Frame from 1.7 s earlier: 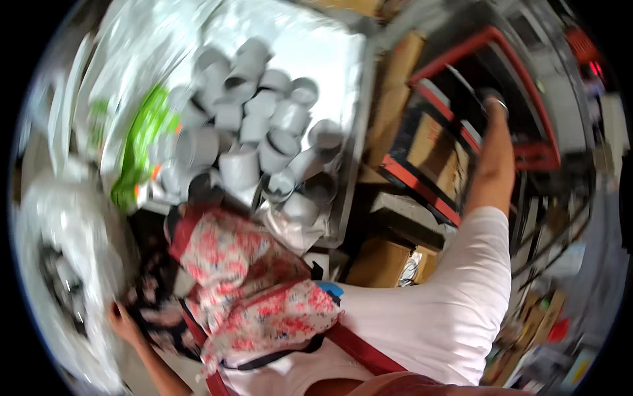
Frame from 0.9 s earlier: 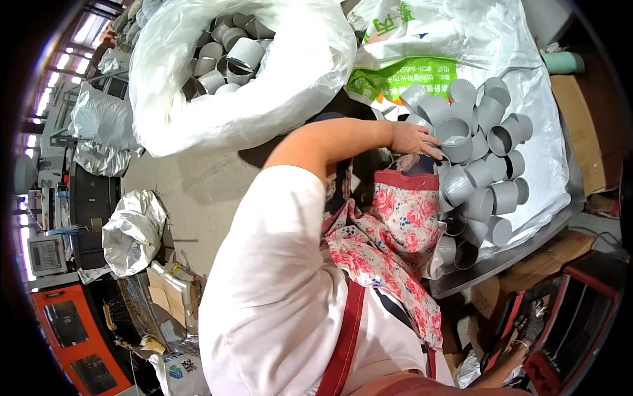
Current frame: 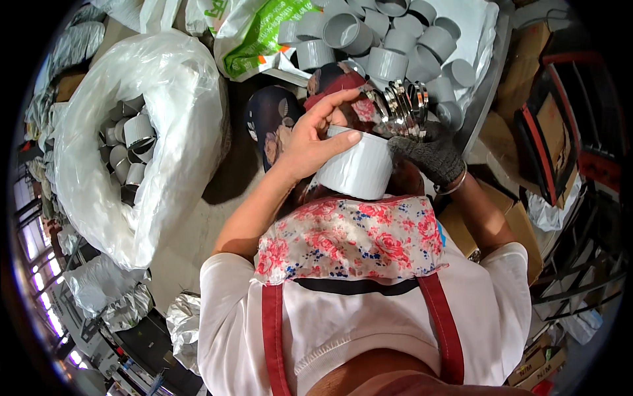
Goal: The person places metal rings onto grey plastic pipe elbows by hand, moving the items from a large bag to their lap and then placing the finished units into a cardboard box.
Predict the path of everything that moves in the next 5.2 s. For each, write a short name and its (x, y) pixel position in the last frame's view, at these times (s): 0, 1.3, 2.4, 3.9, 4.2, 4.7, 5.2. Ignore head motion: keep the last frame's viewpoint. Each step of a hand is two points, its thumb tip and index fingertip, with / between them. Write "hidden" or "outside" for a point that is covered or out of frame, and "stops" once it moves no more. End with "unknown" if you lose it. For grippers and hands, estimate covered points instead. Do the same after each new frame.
grey plastic cup-shaped fitting: (356, 165) (349, 178) (344, 177) (340, 189) (145, 162) hidden hidden
grey plastic cup-shaped fitting: (346, 33) (346, 33) (346, 33) (346, 33) (346, 33) (340, 19) (346, 170)
bunch of shiny metal rings: (401, 109) (400, 129) (389, 127) (375, 126) (459, 65) (373, 4) (391, 105)
left hand: (357, 137)/(357, 98) (336, 160)/(341, 146) (321, 159)/(322, 150) (323, 163)/(338, 147) (114, 190)/(122, 174) (176, 134)/(184, 126) (339, 166)/(338, 128)
right hand: (393, 145)/(388, 131) (381, 165)/(383, 154) (380, 169)/(377, 155) (374, 157)/(360, 146) (425, 80)/(419, 75) (354, 27)/(365, 22) (374, 149)/(367, 136)

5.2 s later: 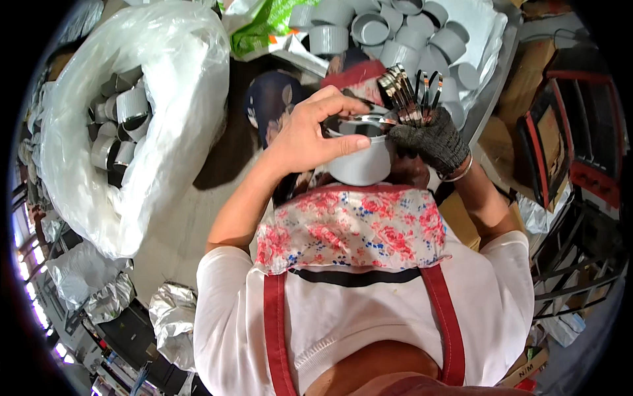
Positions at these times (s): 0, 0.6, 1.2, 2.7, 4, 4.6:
grey plastic cup-shaped fitting: (360, 155) (353, 153) (346, 150) (320, 156) (137, 126) (137, 126)
bunch of shiny metal rings: (413, 95) (405, 123) (399, 120) (419, 67) (404, 102) (398, 109)
left hand: (362, 149)/(362, 111) (338, 170)/(342, 159) (329, 169)/(330, 158) (282, 125)/(289, 119) (379, 146)/(370, 94) (374, 123)/(364, 94)
right hand: (393, 136)/(386, 123) (387, 164)/(382, 147) (379, 163)/(369, 146) (394, 107)/(387, 95) (394, 153)/(384, 141) (385, 145)/(381, 132)

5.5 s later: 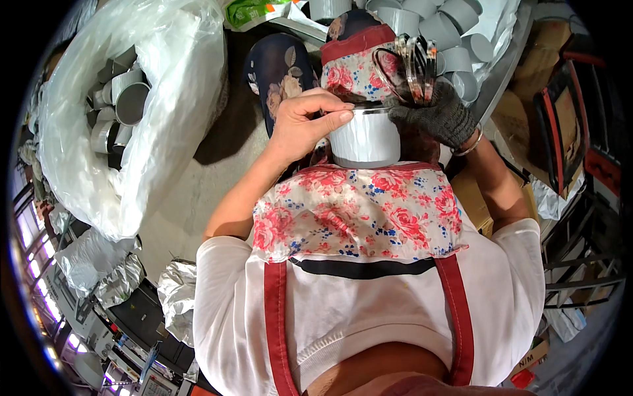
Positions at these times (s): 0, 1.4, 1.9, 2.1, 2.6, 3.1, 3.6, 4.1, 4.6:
grey plastic cup-shaped fitting: (364, 137) (173, 110) (121, 59) (121, 59) (121, 59) (121, 59) (121, 59) (121, 59) hidden
grey plastic cup-shaped fitting: hidden hidden (392, 14) outside (374, 132) (369, 132) (361, 134) (364, 130) (328, 137)
bunch of shiny metal rings: (410, 69) (468, 5) outside outside (424, 58) (415, 73) (409, 74) (414, 82) (406, 69)
left hand: (347, 119)/(347, 111) (129, 131)/(140, 111) (178, 97)/(195, 102) (261, 59)/(261, 42) (386, 108)/(377, 89) (374, 111)/(372, 86) (340, 113)/(343, 107) (333, 99)/(352, 92) (275, 106)/(284, 87)
right hand: (396, 113)/(395, 101) (427, 34)/(420, 16) (399, 3)/outside outside (425, 96)/(411, 78) (407, 119)/(396, 106) (395, 113)/(397, 106) (403, 111)/(399, 94) (397, 126)/(385, 96)

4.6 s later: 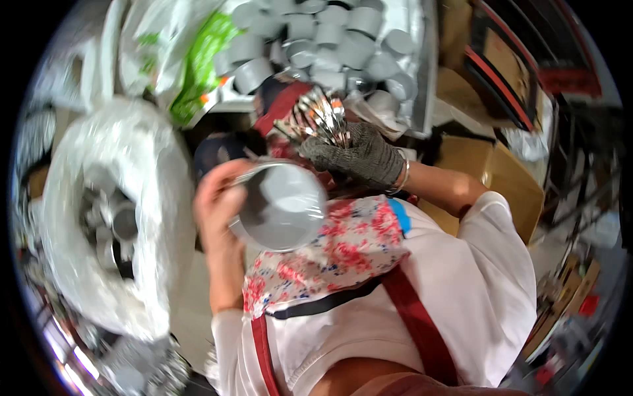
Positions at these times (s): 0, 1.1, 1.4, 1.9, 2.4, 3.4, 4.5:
grey plastic cup-shaped fitting: (253, 75) (253, 75) (253, 75) (253, 75) (253, 75) (257, 80) (332, 179)
bunch of shiny metal rings: (316, 117) (469, 207) (453, 203) (515, 190) (547, 35) (477, 61) (354, 122)
left hand: (227, 200)/(229, 180) (177, 114)/(176, 115) (164, 129)/(163, 132) (180, 126)/(180, 130) (189, 153)/(189, 162) (251, 83)/(242, 74) (335, 159)/(326, 135)
right hand: (332, 170)/(308, 151) (462, 204)/(463, 208) (448, 197)/(450, 203) (498, 191)/(502, 192) (533, 35)/(540, 30) (467, 74)/(464, 65) (360, 161)/(350, 153)

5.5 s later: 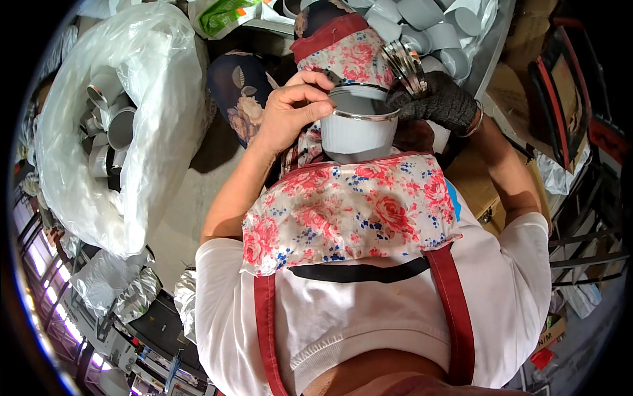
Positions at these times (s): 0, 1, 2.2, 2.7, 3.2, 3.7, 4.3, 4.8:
grey plastic cup-shaped fitting: (359, 126) (362, 150) (353, 104) (362, 112) (361, 111) (361, 118) (367, 122) (375, 122)
bunch of shiny metal rings: (404, 67) (381, 76) hidden (418, 73) (413, 74) (395, 71) (397, 69) (430, 58)
left hand: (330, 109)/(332, 100) (340, 93)/(337, 97) (335, 108)/(342, 110) (346, 114)/(352, 111) (350, 109)/(358, 102) (346, 113)/(356, 105) (347, 122)/(356, 116) (344, 128)/(357, 122)
right hand: (400, 111)/(393, 97) (363, 130)/(354, 106) unknown

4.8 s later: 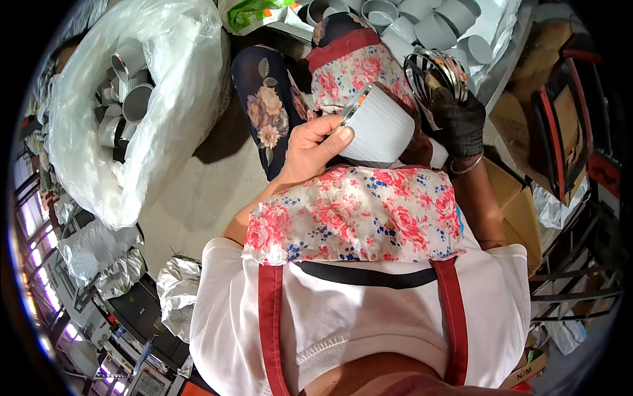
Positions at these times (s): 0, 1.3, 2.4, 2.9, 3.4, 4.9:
grey plastic cup-shaped fitting: (376, 127) (377, 135) (376, 127) (379, 122) (120, 62) (125, 52)
bunch of shiny metal rings: (435, 77) (410, 96) (409, 90) (434, 84) (580, 153) (557, 62)
small knife with pale handle: hidden (389, 111) (388, 107) (427, 95) (589, 156) hidden
left hand: (346, 129)/(360, 127) (359, 127)/(359, 131) (342, 126)/(353, 123) (347, 122)/(357, 118) (128, 86)/(125, 70) (152, 66)/(148, 59)
right hand: (432, 94)/(432, 85) (405, 133)/(397, 111) (409, 124)/(395, 104) (440, 97)/(437, 85) (592, 161)/(588, 152) (539, 76)/(538, 67)

